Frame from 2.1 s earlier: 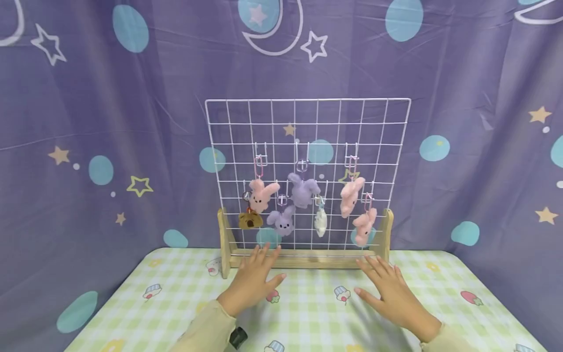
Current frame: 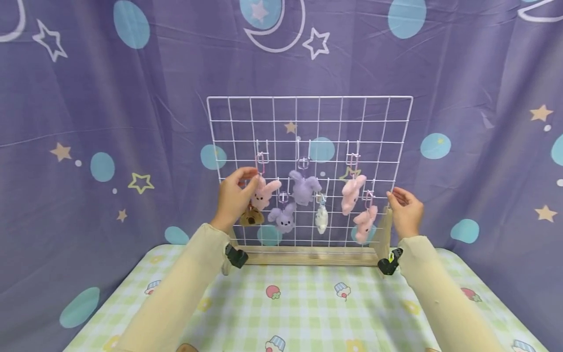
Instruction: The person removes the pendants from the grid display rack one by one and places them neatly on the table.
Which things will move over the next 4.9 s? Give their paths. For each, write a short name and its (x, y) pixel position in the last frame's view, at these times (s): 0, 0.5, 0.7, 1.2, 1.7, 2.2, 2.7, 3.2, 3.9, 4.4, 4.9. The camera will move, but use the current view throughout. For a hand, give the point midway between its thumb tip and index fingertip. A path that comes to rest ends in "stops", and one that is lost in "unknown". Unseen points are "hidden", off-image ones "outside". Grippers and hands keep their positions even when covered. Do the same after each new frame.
pink plush bunny pendant: (263, 194) (263, 194) (263, 194) (263, 194) (263, 193) (259, 190) (257, 188) (267, 207) (298, 244) (320, 269) (335, 288)
left hand: (252, 174) (248, 172) (246, 170) (249, 162) (253, 161) (251, 154) (250, 151) (261, 168) (293, 210) (317, 239) (335, 260)

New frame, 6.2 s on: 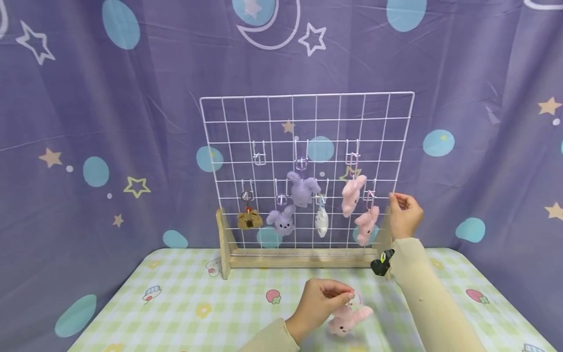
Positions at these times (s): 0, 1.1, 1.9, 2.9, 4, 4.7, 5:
pink plush bunny pendant: (346, 321) (342, 315) (328, 311) (320, 305) stops
left hand: (347, 295) (342, 279) (325, 277) (298, 196) (288, 161) stops

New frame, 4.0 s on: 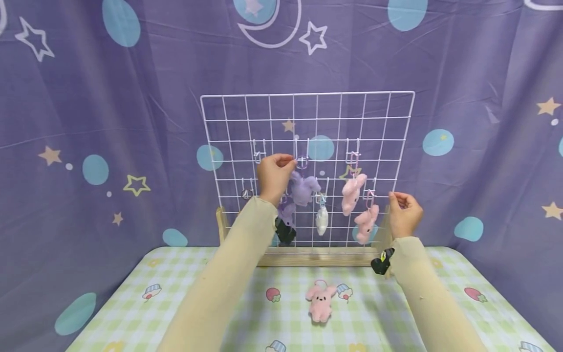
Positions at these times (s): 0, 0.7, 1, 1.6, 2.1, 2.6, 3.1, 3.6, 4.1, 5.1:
purple plush bunny pendant: (303, 189) (305, 189) (303, 188) (303, 187) (305, 192) (308, 207) (321, 232) (338, 258) (351, 288) (362, 328)
left hand: (289, 159) (289, 160) (289, 160) (290, 157) (292, 161) (297, 178) (312, 203) (329, 231) (342, 259) (357, 299)

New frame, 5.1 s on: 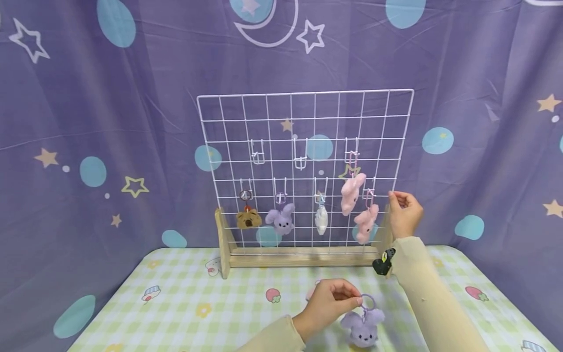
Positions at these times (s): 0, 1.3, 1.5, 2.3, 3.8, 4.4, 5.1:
left hand: (356, 300) (347, 288) (345, 288) (336, 267) (335, 194) (341, 171) (341, 164)

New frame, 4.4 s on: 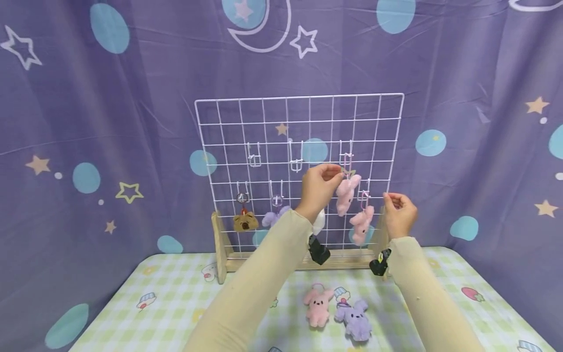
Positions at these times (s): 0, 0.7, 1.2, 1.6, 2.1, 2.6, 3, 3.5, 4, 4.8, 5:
pink plush bunny pendant: (346, 195) (346, 195) (347, 194) (345, 195) (348, 193) (345, 192) (338, 203) (332, 228) (317, 256) (297, 293) (298, 309)
left hand: (336, 172) (336, 166) (341, 168) (340, 164) (341, 155) (341, 150) (337, 163) (329, 189) (311, 218) (293, 264) (295, 277)

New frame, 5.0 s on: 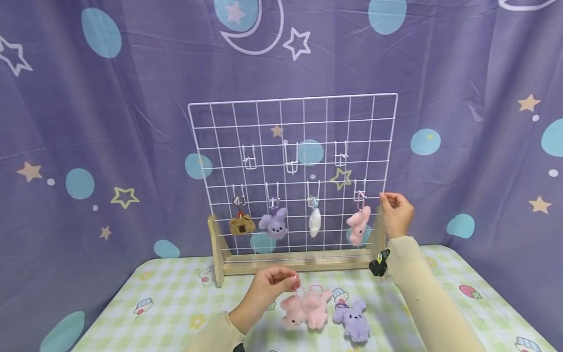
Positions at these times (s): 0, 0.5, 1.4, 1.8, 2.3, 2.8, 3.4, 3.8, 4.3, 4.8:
pink plush bunny pendant: (296, 311) (296, 328) (302, 322) (299, 316) (297, 311) (299, 314) (299, 314) (299, 314) (299, 314) hidden
left hand: (292, 279) (295, 294) (296, 275) (289, 269) (281, 267) (282, 267) (307, 232) (332, 215) (348, 206) (352, 202)

